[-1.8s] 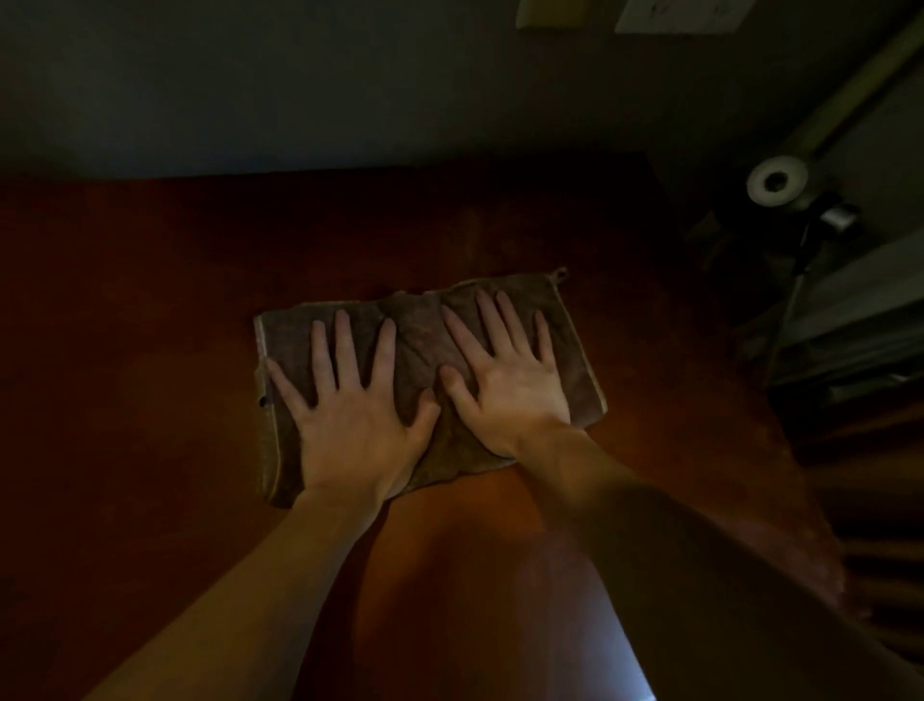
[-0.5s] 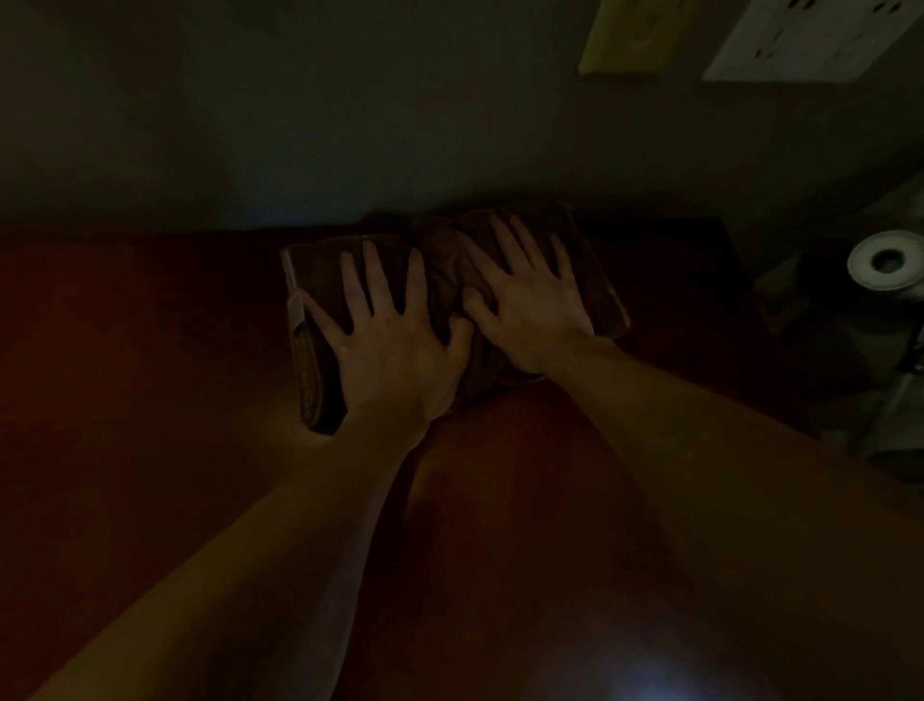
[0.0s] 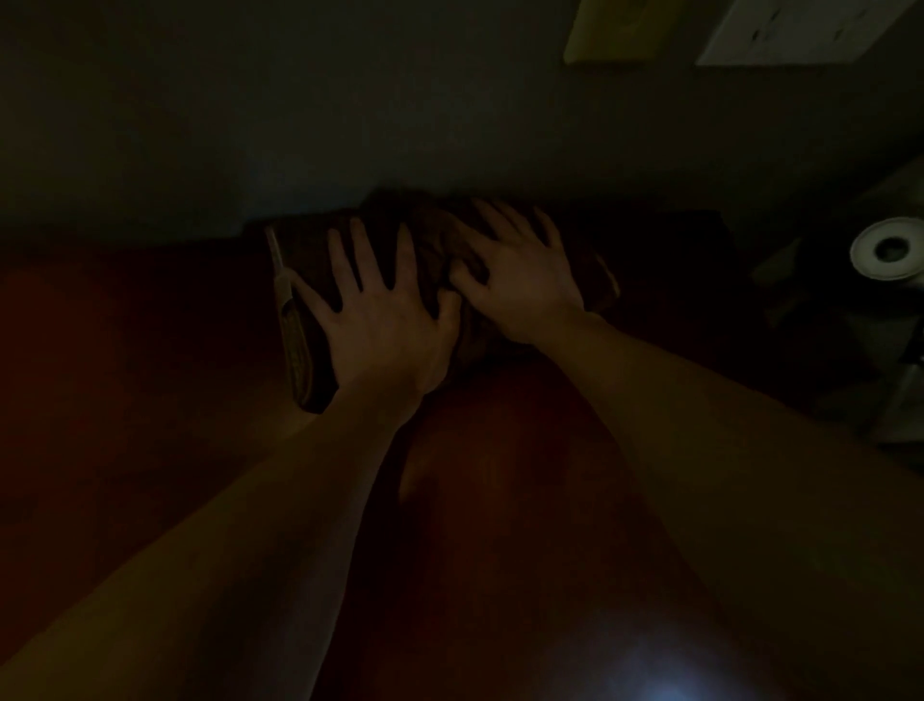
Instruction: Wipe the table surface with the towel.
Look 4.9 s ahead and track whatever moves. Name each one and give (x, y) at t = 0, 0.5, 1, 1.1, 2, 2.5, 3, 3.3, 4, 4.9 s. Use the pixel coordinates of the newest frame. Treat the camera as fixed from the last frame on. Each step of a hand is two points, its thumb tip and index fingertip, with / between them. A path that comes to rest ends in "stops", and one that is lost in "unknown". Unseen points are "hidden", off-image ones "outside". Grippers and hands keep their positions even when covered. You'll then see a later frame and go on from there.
brown towel: (440, 292) (457, 300) (468, 389) (469, 412) outside outside outside outside (603, 652) (580, 443)
left hand: (446, 287)/(398, 227) (451, 305)/(427, 240) (467, 412)/(445, 317) (468, 437)/(444, 337) outside/(516, 668) outside outside outside (631, 677)/(553, 550) (605, 444)/(540, 355)
right hand: (455, 264)/(451, 215) (475, 298)/(480, 245) (492, 391)/(511, 327) (496, 417)/(515, 349) outside/(604, 671) outside outside outside (629, 616)/(649, 511) (598, 406)/(612, 335)

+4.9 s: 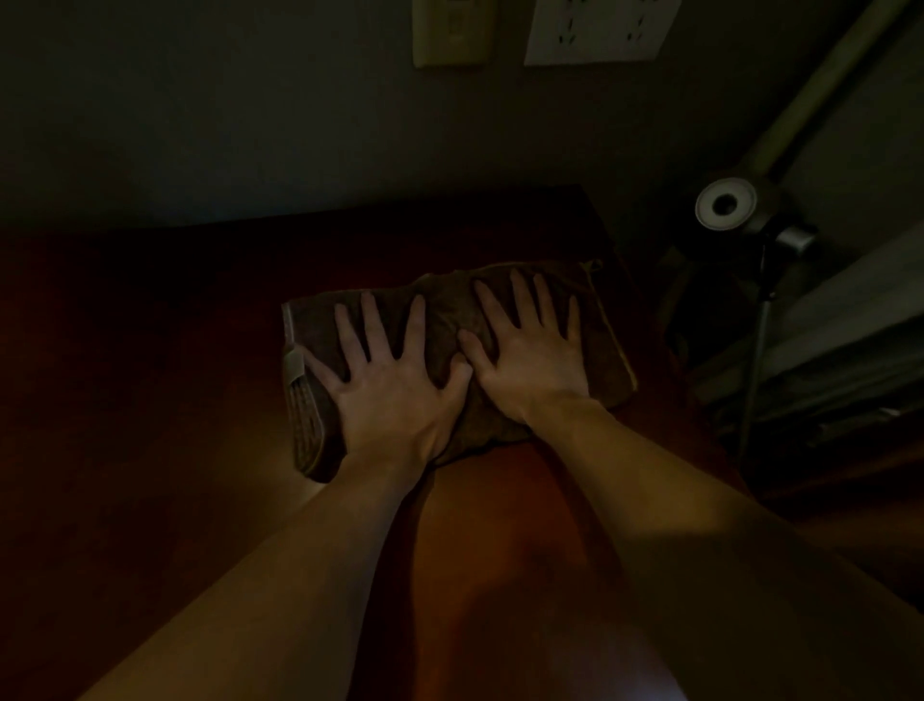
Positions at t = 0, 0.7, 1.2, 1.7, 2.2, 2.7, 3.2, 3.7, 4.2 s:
brown towel: (455, 364) (451, 306) (450, 278) (451, 259) (454, 245) (460, 242) (471, 309) (483, 377) (540, 542)
left hand: (462, 351)/(414, 292) (460, 290)/(414, 240) (456, 263)/(411, 215) (455, 241)/(413, 195) (454, 229)/(417, 184) (460, 229)/(428, 188) (476, 303)/(451, 245) (490, 379)/(461, 308) (554, 548)/(515, 443)
right hand: (466, 330)/(481, 278) (463, 273)/(477, 229) (461, 247)/(476, 206) (463, 226)/(476, 188) (464, 215)/(475, 181) (475, 227)/(487, 190) (490, 298)/(506, 258) (506, 366)/(522, 316) (570, 530)/(584, 456)

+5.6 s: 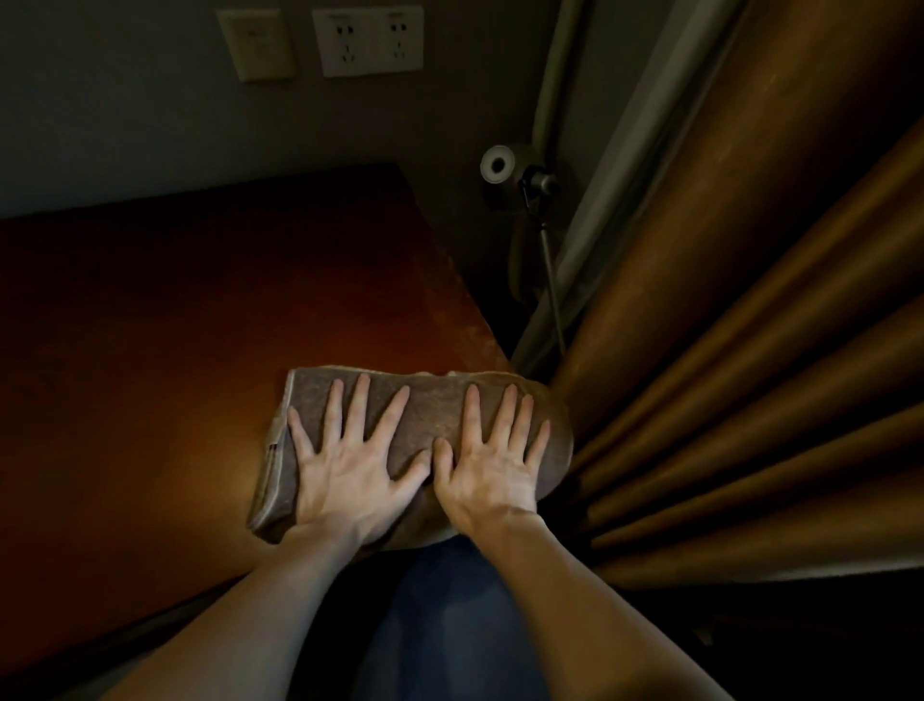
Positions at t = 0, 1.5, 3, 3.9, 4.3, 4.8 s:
brown towel: (414, 455) (379, 275) (367, 198) (385, 254) (380, 320) (384, 398)
left hand: (427, 446)/(400, 384) (389, 250)/(354, 223) (375, 180)/(351, 157) (381, 247)/(377, 212) (378, 324)/(385, 276) (380, 408)/(397, 343)
right hand: (440, 436)/(478, 383) (396, 252)/(408, 221) (386, 174)/(390, 153) (398, 247)/(423, 224) (404, 311)/(437, 286) (407, 400)/(452, 374)

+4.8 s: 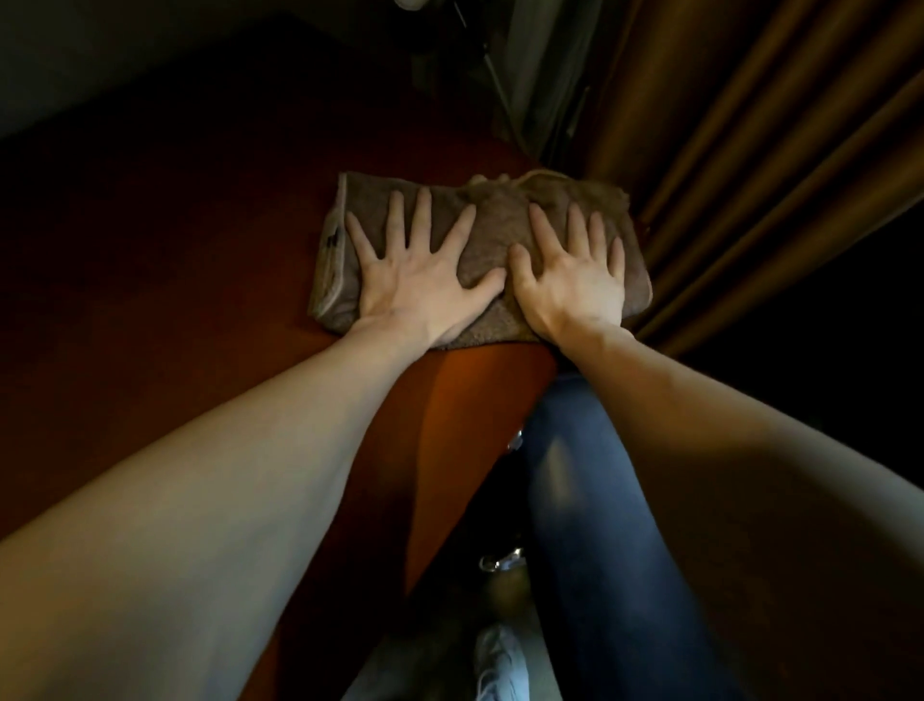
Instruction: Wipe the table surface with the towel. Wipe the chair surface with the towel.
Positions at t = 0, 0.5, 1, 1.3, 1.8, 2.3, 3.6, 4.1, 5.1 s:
brown towel: (484, 260) (479, 325) (424, 408) (311, 545) outside outside hidden hidden hidden
left hand: (504, 261)/(467, 196) (516, 352)/(488, 274) (454, 451)/(435, 358) (336, 609)/(325, 484) outside outside unknown
right hand: (518, 244)/(539, 203) (542, 306)/(561, 269) (496, 394)/(524, 348) (394, 534)/(439, 469) outside outside unknown

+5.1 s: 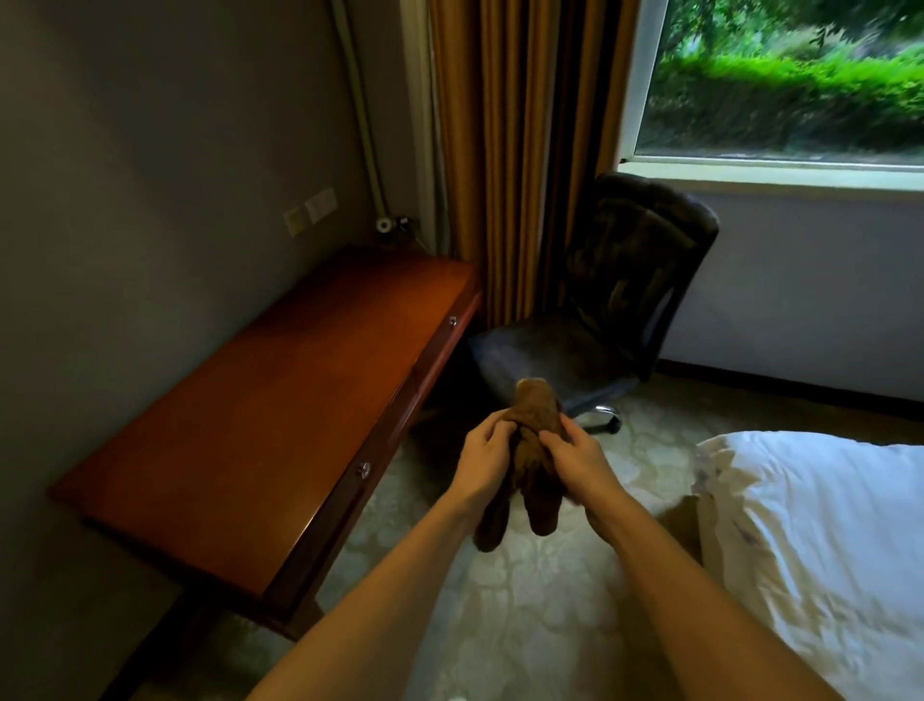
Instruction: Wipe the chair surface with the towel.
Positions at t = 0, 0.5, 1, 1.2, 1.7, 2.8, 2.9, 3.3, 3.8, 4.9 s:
brown towel: (528, 455) (602, 353) (606, 292) (610, 284) (623, 254) (633, 195) (633, 191) (614, 179) (607, 164) (637, 149)
left hand: (511, 425)/(536, 418) (601, 320)/(615, 310) (625, 260)/(620, 267) (623, 250)/(615, 262) (602, 247)/(600, 244) (626, 169)/(639, 186) (629, 163)/(638, 184) (610, 172)/(608, 174) (612, 157)/(603, 164) (638, 144)/(630, 150)
right hand: (543, 430)/(538, 413) (612, 345)/(595, 351) (623, 271)/(601, 278) (619, 257)/(600, 274) (633, 247)/(618, 258) (632, 174)/(628, 181) (635, 165)/(624, 176) (648, 153)/(636, 160) (651, 173)/(648, 182) (675, 191)/(676, 179)

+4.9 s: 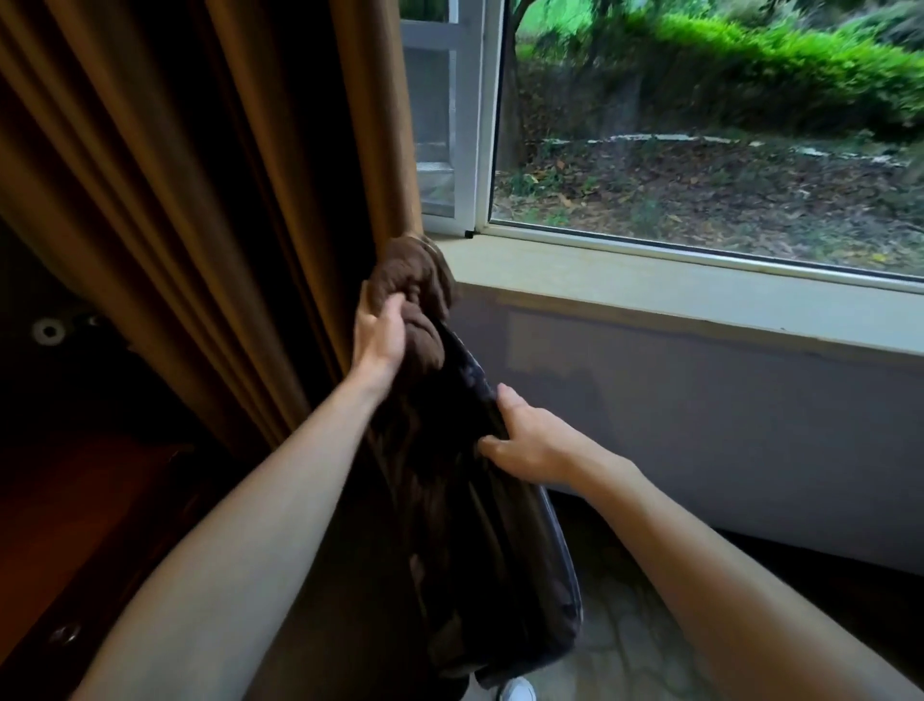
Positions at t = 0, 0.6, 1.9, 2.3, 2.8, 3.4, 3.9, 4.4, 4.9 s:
brown towel: (411, 301) (467, 367) (507, 467) (494, 445) (529, 545) (486, 466) (565, 606) (529, 542) (493, 577)
left hand: (405, 298)/(404, 293) (461, 361)/(465, 372) (512, 469)/(512, 438) (501, 438)/(490, 419) (543, 553)/(549, 522) (477, 446)/(494, 470) (563, 612)/(573, 607) (524, 539)/(533, 535) (467, 524)/(503, 550)
right hand: (482, 438)/(501, 379) (466, 469)/(499, 389) (544, 607)/(560, 461) (558, 609)/(578, 494) (563, 569)/(590, 535) (550, 568)/(550, 531) (586, 599)/(586, 573) (545, 604)/(561, 530) (563, 661)/(559, 556)

